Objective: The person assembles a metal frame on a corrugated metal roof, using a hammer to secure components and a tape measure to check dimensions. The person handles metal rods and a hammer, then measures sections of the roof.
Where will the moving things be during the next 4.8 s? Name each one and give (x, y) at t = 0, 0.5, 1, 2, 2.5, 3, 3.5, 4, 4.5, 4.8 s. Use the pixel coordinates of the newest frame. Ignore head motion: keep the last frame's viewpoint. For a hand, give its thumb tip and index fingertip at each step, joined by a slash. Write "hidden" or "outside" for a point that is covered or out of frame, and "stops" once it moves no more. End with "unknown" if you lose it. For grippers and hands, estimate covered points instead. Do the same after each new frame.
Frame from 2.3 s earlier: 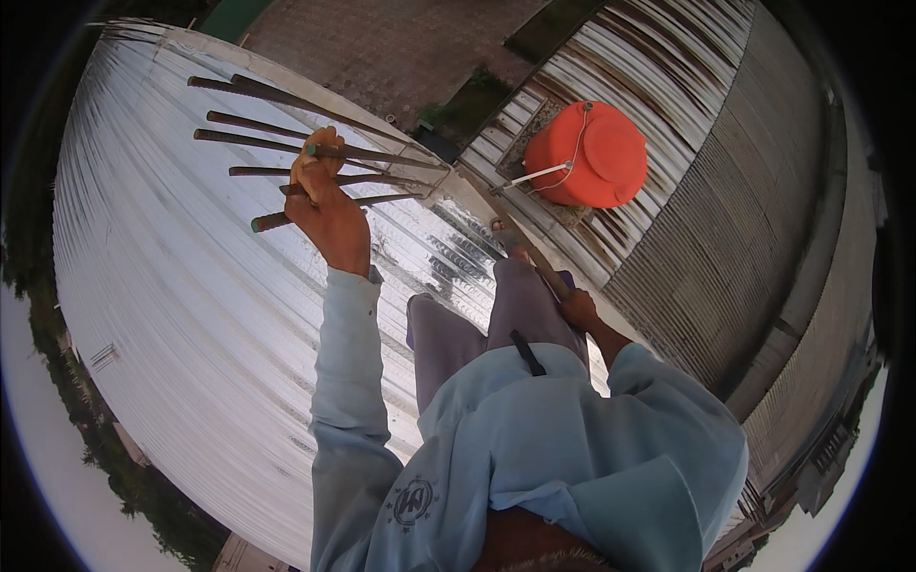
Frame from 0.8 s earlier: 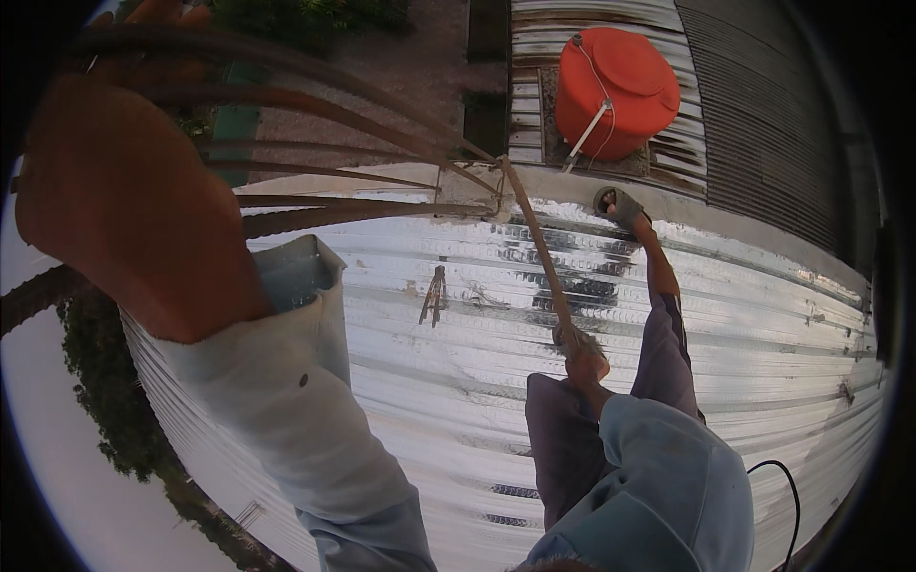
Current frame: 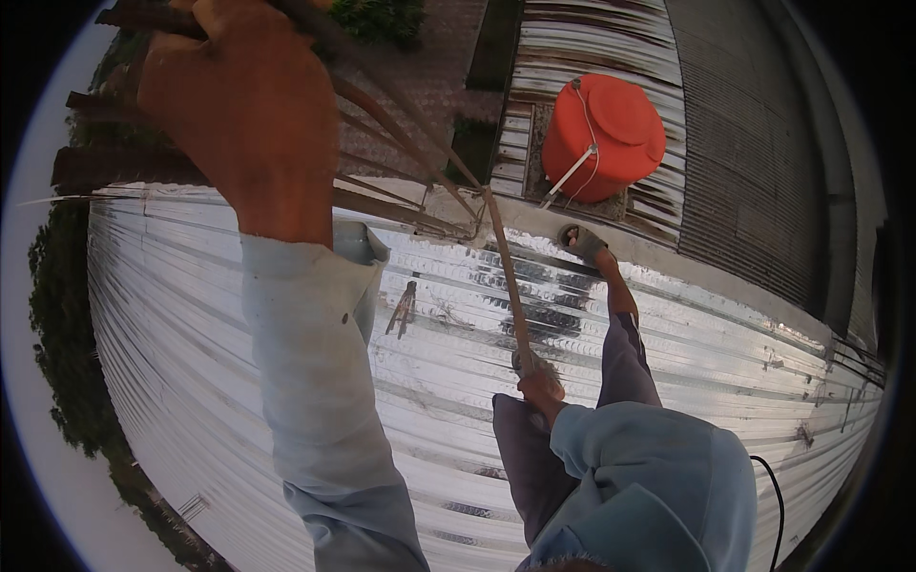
long rusty metal bar tool: (510, 279) (515, 279) (513, 272) (516, 279) (519, 282) (537, 279) (564, 245) (616, 240) (572, 249) (539, 239)
bunch of rusty rebar rods: (343, 136) (369, 105) (300, 120) (397, 78) (400, 86) (350, 130) (368, 103) (330, 108) (292, 185) (312, 163)
left hand: outside outside outside outside (249, 5)/outside outside (295, 0)/(245, 11) (311, 60)/(268, 77) (189, 286)/(197, 264) (149, 166)/(174, 142)
right hand: (527, 378)/(541, 377) (522, 377)/(538, 376) (541, 370)/(554, 370) (539, 378)/(549, 375) (548, 376)/(557, 373) (571, 366)/(574, 367) (585, 339)/(587, 340) (671, 309)/(679, 311) (661, 311)/(666, 307) (607, 300)/(605, 292)

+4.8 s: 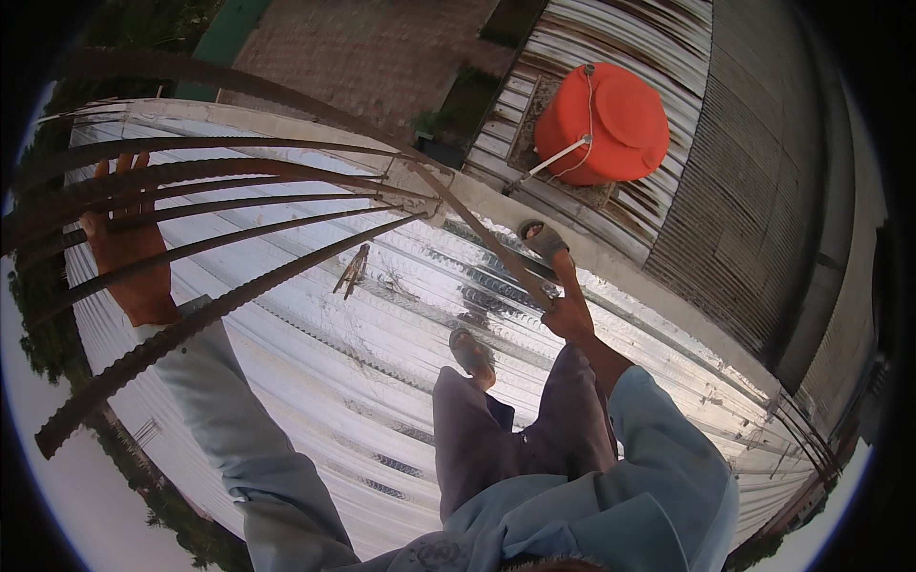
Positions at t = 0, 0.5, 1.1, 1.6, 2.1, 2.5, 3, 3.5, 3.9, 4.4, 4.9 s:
long rusty metal bar tool: (490, 240) (470, 238) (468, 233) (463, 230) (463, 229) (463, 226) (461, 225) (466, 224) (457, 237) (503, 259) (528, 292)
bunch of rusty rebar rods: (236, 183) (246, 187) (262, 196) (256, 202) (256, 212) (233, 218) (186, 203) (237, 209) (223, 202) (230, 184) (254, 189)
left hand: (74, 230)/(99, 175) (61, 272)/(98, 204) (71, 277)/(103, 252) (59, 273)/(100, 257) (63, 266)/(103, 248) (63, 276)/(119, 233) (70, 262)/(123, 214) (75, 263)/(122, 226) (82, 248)/(112, 221) (80, 246)/(114, 216) (81, 249)/(114, 206)
right hand: (543, 319)/(545, 308) (524, 310)/(529, 307) (520, 301)/(528, 297) (513, 294)/(522, 290) (516, 300)/(525, 296) (515, 303)/(523, 297) (512, 307)/(518, 305) (533, 295)/(538, 288) (519, 309)/(526, 300) (561, 321)/(572, 318) (589, 366)/(601, 366)

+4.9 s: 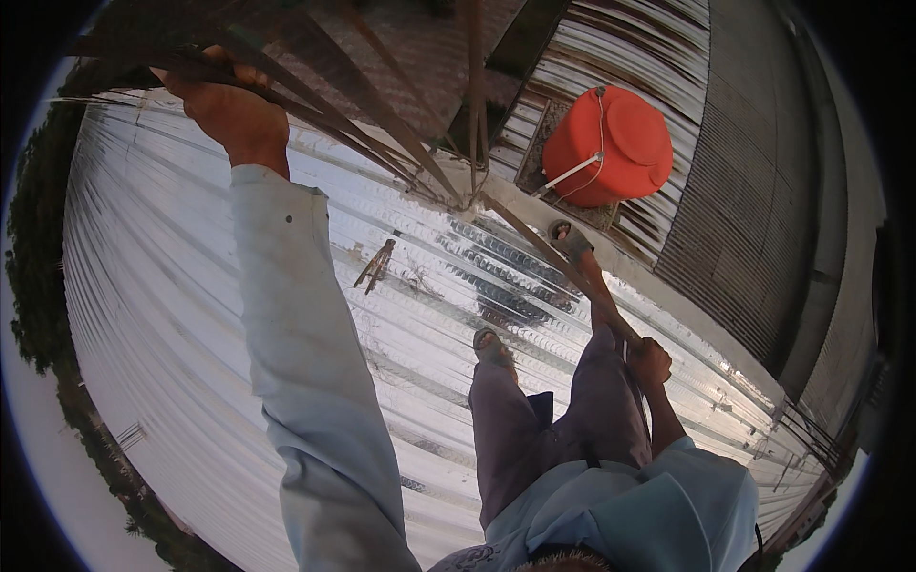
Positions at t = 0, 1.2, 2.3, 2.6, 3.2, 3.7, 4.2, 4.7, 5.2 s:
long rusty metal bar tool: (572, 275) (492, 239) (485, 232) (493, 230) (478, 239) (488, 239) (495, 239) (489, 238) (522, 273)
bunch of rusty rebar rods: (358, 100) (335, 161) (332, 118) (352, 39) (379, 58) (380, 56) (377, 49) (425, 37) (538, 19)
left hand: (168, 73)/(222, 52) (157, 65)/(248, 56) (164, 46)/(235, 39) (172, 42)/(248, 20) outside outside outside outside outside
right hand: (633, 346)/(643, 346) (508, 329)/(524, 329) (505, 316)/(515, 318) (514, 318)/(520, 319) (509, 327)/(520, 330) (515, 333)/(524, 336) (516, 330)/(529, 329) (517, 321)/(533, 327) (518, 317)/(534, 322)

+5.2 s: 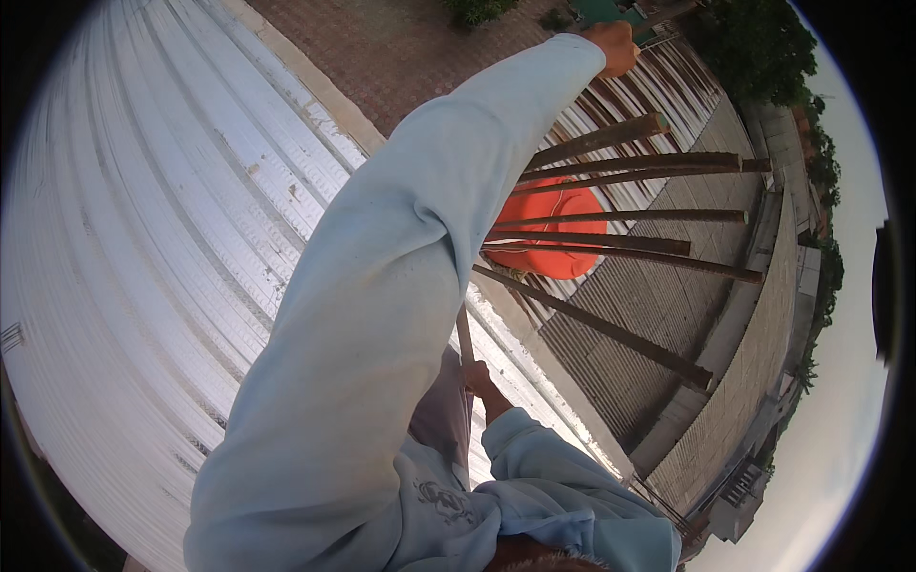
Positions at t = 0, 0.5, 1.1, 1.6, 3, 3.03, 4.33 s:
long rusty metal bar tool: (464, 329) (445, 285) (446, 282) (445, 302) (476, 294) (476, 293) (479, 318)
bunch of rusty rebar rods: (615, 200) (567, 193) (447, 139) (455, 165) (457, 159) (453, 154) (475, 219)
left hand: (604, 39)/(588, 31) (580, 48)/(569, 48) (554, 12)/(539, 10) (512, 120)/(541, 126) (491, 42)/(505, 74) (483, 36)/(497, 66) (544, 225)/(523, 222)
right hand: (452, 364)/(461, 370) (444, 369)/(455, 373) (448, 365)/(451, 366) (444, 378)/(448, 376) (507, 362)/(507, 357) (508, 361)/(507, 356) (505, 406)/(509, 402)

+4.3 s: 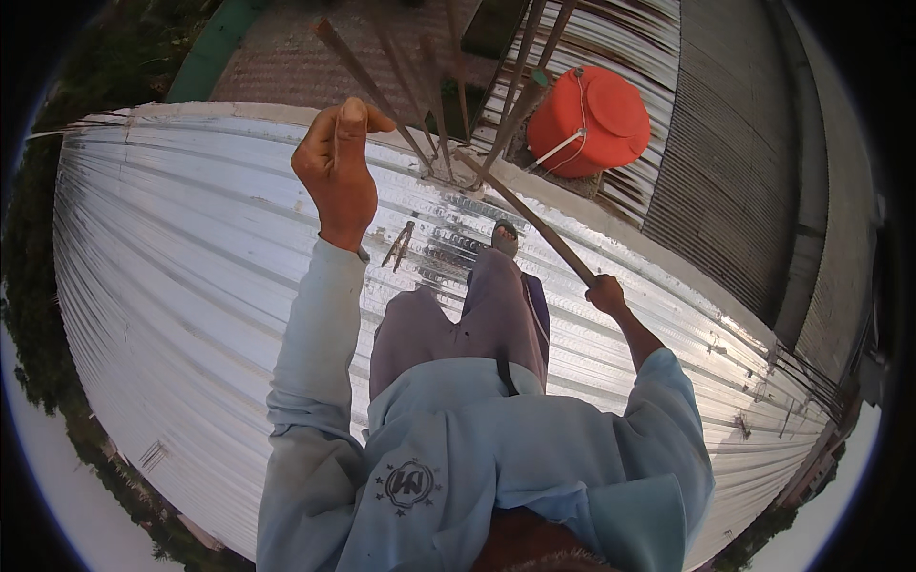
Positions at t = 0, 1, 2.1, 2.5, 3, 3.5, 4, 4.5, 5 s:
long rusty metal bar tool: (532, 219) (529, 381) (523, 393) (522, 397) (529, 406) (530, 422) (505, 457) (465, 435) (463, 414)
left hand: (355, 104)/(377, 109) (302, 378)/(307, 379) (296, 357)/(299, 352) (291, 362)/(294, 357) (297, 395)/(301, 390) (331, 326)/(332, 318) (275, 17)/(292, 14) outside outside
right hand: (591, 294)/(595, 289) (512, 430)/(522, 434) (506, 398)/(496, 398) (506, 408)/(497, 404) (505, 422)/(510, 428) (502, 450)/(504, 457) (491, 484)/(485, 491) (438, 465)/(433, 473) (451, 458)/(447, 465)

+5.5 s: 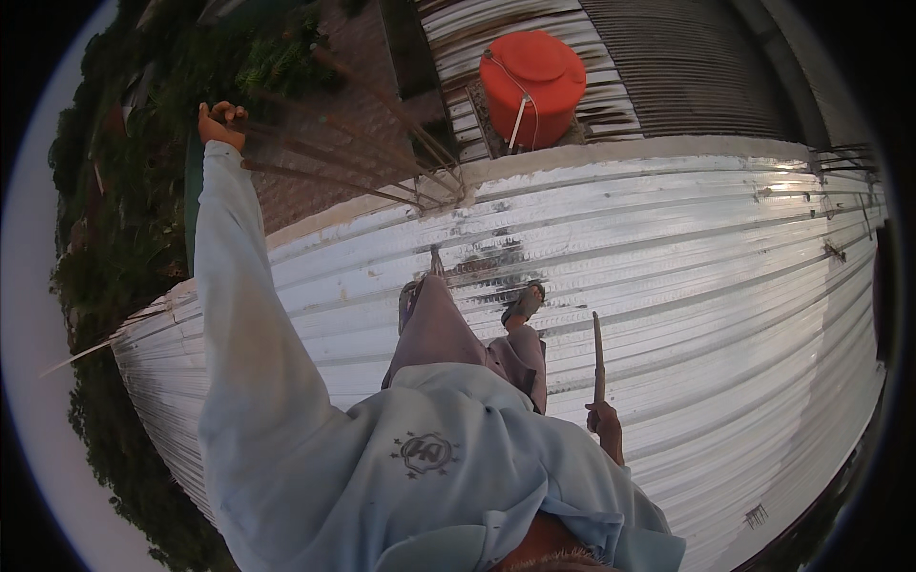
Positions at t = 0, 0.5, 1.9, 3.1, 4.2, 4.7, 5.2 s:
long rusty metal bar tool: (600, 365) (549, 357) (409, 378) (365, 346) (366, 366) (349, 372) (351, 370)
bunch of rusty rebar rods: (343, 143) (351, 127) (347, 130) (260, 141) (336, 135) (363, 128) (289, 134)
left hand: (203, 105)/(225, 105) (217, 74)/(239, 70) (285, 44)/(321, 41) (250, 83)/(291, 79) (281, 10)/(293, 13) outside/(283, 4) (287, 58)/(307, 58)
right hand: (590, 404)/(598, 410) (526, 384)/(527, 395) (376, 401)/(376, 407) (334, 380)/(332, 387) (330, 391)/(329, 398) (317, 392)/(316, 397) (322, 393)/(320, 397)

